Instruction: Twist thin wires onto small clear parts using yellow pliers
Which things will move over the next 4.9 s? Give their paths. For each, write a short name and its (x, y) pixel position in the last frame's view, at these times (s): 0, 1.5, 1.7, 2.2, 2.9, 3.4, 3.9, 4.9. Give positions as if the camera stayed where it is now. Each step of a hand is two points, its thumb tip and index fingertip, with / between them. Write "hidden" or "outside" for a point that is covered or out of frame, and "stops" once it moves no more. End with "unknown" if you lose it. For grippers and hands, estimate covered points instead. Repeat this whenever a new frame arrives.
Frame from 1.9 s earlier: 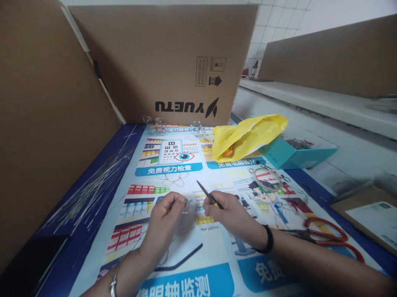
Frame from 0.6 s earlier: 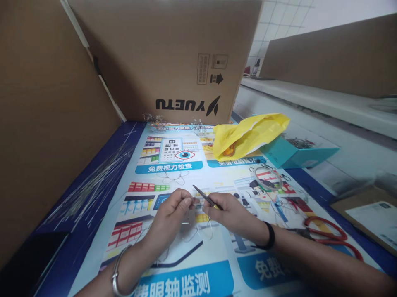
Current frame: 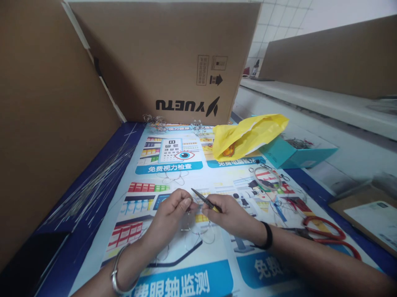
left hand: (191, 198)/(193, 205) (191, 201)/(195, 205) (190, 202)/(195, 206) (194, 203)/(195, 213) (194, 199)/(197, 203) (193, 201)/(196, 207) (195, 203)/(197, 212) (194, 202)/(194, 212)
right hand: (204, 210)/(210, 216) (203, 210)/(206, 216) (202, 211)/(209, 218) (201, 210)/(208, 217) (202, 209)/(203, 214) (202, 209)/(202, 213) (202, 210)/(207, 218) (202, 212)/(207, 219)

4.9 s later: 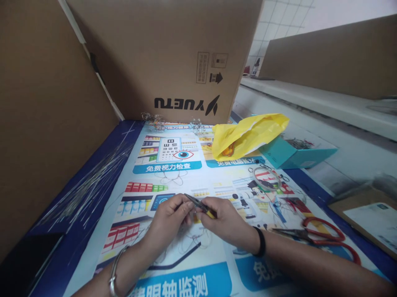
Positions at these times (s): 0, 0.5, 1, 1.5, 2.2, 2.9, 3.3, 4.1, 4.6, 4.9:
looped wire frame with small clear part: (195, 229) (197, 227) (196, 228) (195, 226) (187, 221) (186, 221) (190, 219) (188, 219) (186, 223) (185, 224)
left hand: (192, 202)/(193, 213) (198, 208)/(198, 212) (192, 213)/(191, 219) (194, 209)/(193, 217) (186, 205)/(185, 206) (186, 206)/(184, 207) (185, 205)/(184, 206) (182, 206)/(188, 209) (185, 211)/(190, 216) (184, 213)/(190, 218)
right hand: (200, 213)/(205, 220) (202, 211)/(208, 216) (202, 214)/(208, 219) (202, 212)/(208, 217) (210, 207)/(207, 207) (208, 205)/(209, 206) (206, 206)/(208, 210) (209, 204)/(208, 204) (211, 201)/(210, 205) (210, 200)/(210, 205)

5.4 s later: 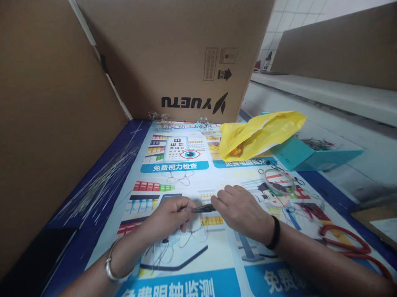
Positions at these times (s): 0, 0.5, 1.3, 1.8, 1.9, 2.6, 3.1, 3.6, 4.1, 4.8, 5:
yellow-handled pliers: (213, 207) (213, 207) (214, 214) (213, 218) (213, 218) (216, 204) (216, 203) (214, 205) (216, 203) (219, 201) (219, 201)
looped wire frame with small clear part: (192, 225) (192, 226) (193, 230) (193, 233) (193, 233) (197, 221) (195, 220) (195, 224) (195, 220) (199, 216) (201, 217)
left hand: (190, 214)/(196, 220) (189, 215)/(195, 220) (193, 222)/(196, 233) (194, 227)/(189, 239) (194, 227)/(187, 237) (196, 202)/(196, 210) (193, 201)/(195, 208) (193, 206)/(194, 216) (191, 199)/(190, 214) (194, 200)/(193, 206) (194, 204)/(193, 204)
right hand: (217, 203)/(217, 205) (219, 203)/(219, 208) (218, 207)/(219, 212) (217, 211)/(219, 215) (216, 211)/(218, 215) (221, 206)/(217, 207) (218, 205)/(216, 206) (214, 208)/(213, 208) (216, 206)/(214, 207) (212, 204)/(210, 207) (212, 204)/(210, 208)

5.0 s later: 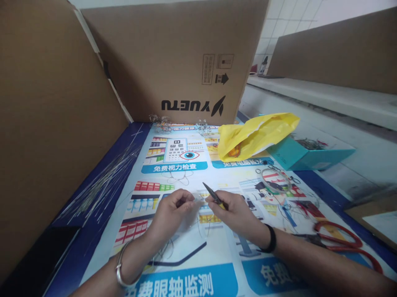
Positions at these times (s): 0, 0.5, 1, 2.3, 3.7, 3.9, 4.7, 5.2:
yellow-handled pliers: (217, 199) (218, 200) (215, 201) (213, 203) (215, 202) (214, 201) (214, 202) (212, 223)
looped wire frame with small clear part: (200, 215) (201, 216) (198, 216) (189, 213) (189, 213) (189, 213) (189, 213) hidden
thin short wire: hidden hidden hidden hidden hidden hidden (164, 206) (185, 209)
left hand: (193, 202)/(192, 202) (197, 211)/(195, 208) (194, 198)/(195, 203) (178, 188)/(181, 192) (154, 215)/(156, 220) (160, 219)/(160, 224) (158, 205)/(159, 209) (197, 226)/(203, 231)
right hand: (210, 202)/(209, 206) (211, 203)/(208, 205) (210, 204)/(211, 210) (208, 209)/(202, 195) (210, 206)/(205, 197) (210, 207)/(205, 197) (209, 206)/(206, 199) (203, 231)/(204, 232)

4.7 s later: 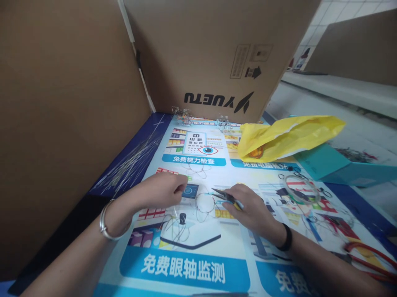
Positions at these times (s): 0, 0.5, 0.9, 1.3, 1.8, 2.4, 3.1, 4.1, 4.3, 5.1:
yellow-handled pliers: (231, 199) (231, 218) (244, 209) (241, 207) (233, 199) (233, 203) (233, 205) (230, 206) (233, 203) (225, 216)
thin short wire: (184, 193) (205, 200) (226, 207) (224, 201) (211, 192) (212, 196) (213, 197) (215, 198) (213, 197) (216, 207)
left hand: (179, 191)/(179, 196) (217, 218)/(221, 224) (221, 205)/(224, 213) (220, 197)/(222, 204) (206, 176)/(204, 188) (212, 182)/(207, 193) (213, 185)/(208, 195) (215, 195)/(213, 206) (211, 186)/(209, 197) (217, 197)/(213, 210)
right hand: (226, 202)/(224, 195) (222, 223)/(222, 225) (231, 211)/(232, 215) (230, 210)/(229, 217) (234, 198)/(228, 194) (236, 199)/(228, 194) (235, 201)/(229, 194) (232, 206)/(228, 205) (237, 200)/(229, 193) (234, 214)/(221, 203)

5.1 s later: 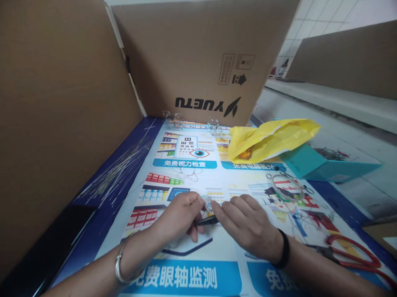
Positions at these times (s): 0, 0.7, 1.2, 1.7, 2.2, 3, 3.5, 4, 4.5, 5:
yellow-handled pliers: (215, 219) (215, 219) (216, 219) (221, 219) (227, 205) (224, 205) (222, 196) stops
thin short wire: (207, 210) (206, 209) (196, 195) (188, 182) (181, 172) (203, 197) (195, 187) (198, 195) (199, 196) (201, 195)
left hand: (207, 200)/(204, 214) (206, 199)/(203, 213) (203, 204)/(202, 215) (196, 199)/(202, 198) (179, 170)/(182, 174) (201, 195)/(202, 197) (190, 186)/(193, 188) (194, 191)/(192, 201) (196, 192)/(194, 201) (200, 198)/(199, 197)
right hand: (223, 216)/(211, 206) (222, 217)/(212, 205) (222, 216)/(216, 215) (221, 223)/(223, 221) (239, 205)/(237, 210) (221, 209)/(225, 210) (222, 197)/(223, 199) (222, 198)/(221, 199) (224, 199)/(221, 200) (220, 199)/(220, 201)

